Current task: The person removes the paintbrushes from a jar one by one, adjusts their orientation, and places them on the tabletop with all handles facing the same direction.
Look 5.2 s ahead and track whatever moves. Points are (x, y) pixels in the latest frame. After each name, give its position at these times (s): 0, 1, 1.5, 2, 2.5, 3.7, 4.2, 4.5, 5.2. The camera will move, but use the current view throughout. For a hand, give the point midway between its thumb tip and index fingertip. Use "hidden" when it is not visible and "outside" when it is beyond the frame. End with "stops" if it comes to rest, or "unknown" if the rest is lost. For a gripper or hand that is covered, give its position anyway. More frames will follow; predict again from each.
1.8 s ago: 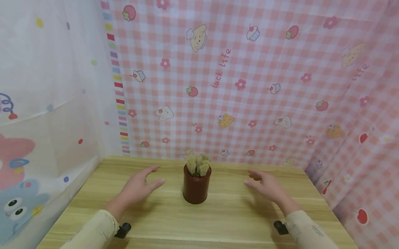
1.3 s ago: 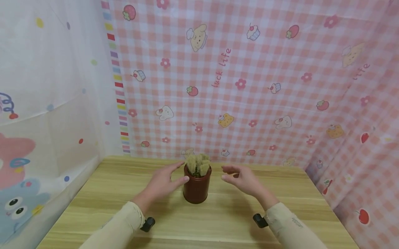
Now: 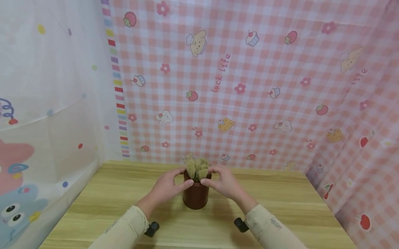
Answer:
narrow yellow-handled paintbrush: hidden (203, 173) (208, 164) (224, 162) (225, 181) (213, 208) stops
right hand: (202, 176) (201, 171) (210, 145) (229, 140) (226, 159) (212, 183) (210, 185) (210, 185) (217, 176)

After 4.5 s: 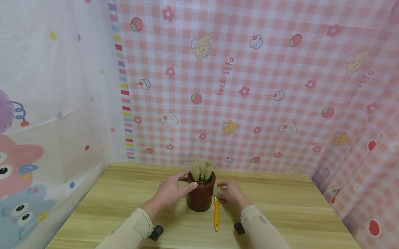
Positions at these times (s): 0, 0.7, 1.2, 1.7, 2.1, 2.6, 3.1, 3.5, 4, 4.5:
right hand: (214, 187) (221, 178) (213, 168) (206, 166) (202, 166) (203, 166) (207, 158) (204, 162) (201, 165) (203, 167)

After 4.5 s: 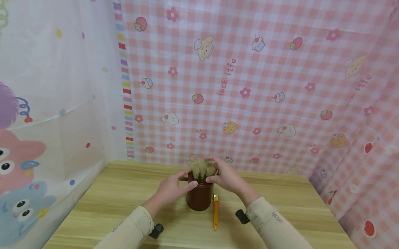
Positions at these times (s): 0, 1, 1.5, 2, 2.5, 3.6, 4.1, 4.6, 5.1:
narrow yellow-handled paintbrush: (210, 171) (211, 167) (243, 165) (237, 202) (225, 211) stops
right hand: (203, 167) (213, 148) (247, 145) (236, 180) (222, 187) (218, 187) (220, 188) (230, 183) (228, 169)

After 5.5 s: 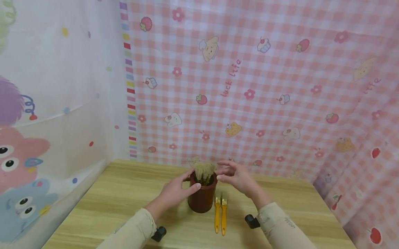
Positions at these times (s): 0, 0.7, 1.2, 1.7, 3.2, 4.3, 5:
medium yellow-handled paintbrush: hidden hidden hidden (210, 169) (242, 155) (236, 215) (234, 214)
right hand: (215, 167) (205, 167) (202, 167) (207, 165) (248, 140) (232, 191) (231, 192)

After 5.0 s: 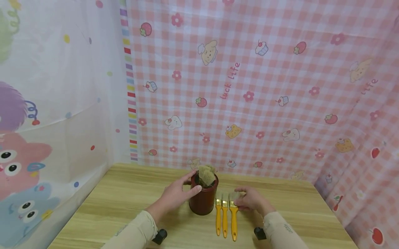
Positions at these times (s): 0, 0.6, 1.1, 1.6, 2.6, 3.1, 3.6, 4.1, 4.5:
medium yellow-handled paintbrush: (208, 177) (208, 177) (208, 177) (208, 177) (208, 177) (207, 175) (224, 162) (257, 172) (261, 192)
right hand: (231, 193) (232, 194) (234, 189) (227, 177) (207, 172) (209, 166) (235, 145) (265, 155) (264, 174)

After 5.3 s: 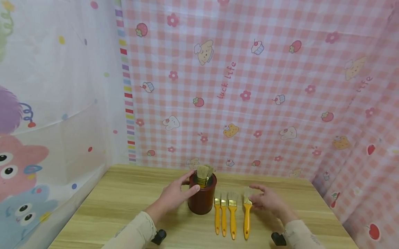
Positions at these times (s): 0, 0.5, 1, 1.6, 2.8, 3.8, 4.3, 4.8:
medium yellow-handled paintbrush: (247, 212) (242, 215) (241, 215) (242, 215) (233, 223) stops
wide yellow-handled paintbrush: (203, 175) (203, 175) (203, 175) (203, 175) (203, 175) (199, 174) (199, 171) (215, 159)
right hand: (246, 189) (241, 192) (240, 194) (239, 196) (218, 158) (197, 168) (200, 164) (217, 143)

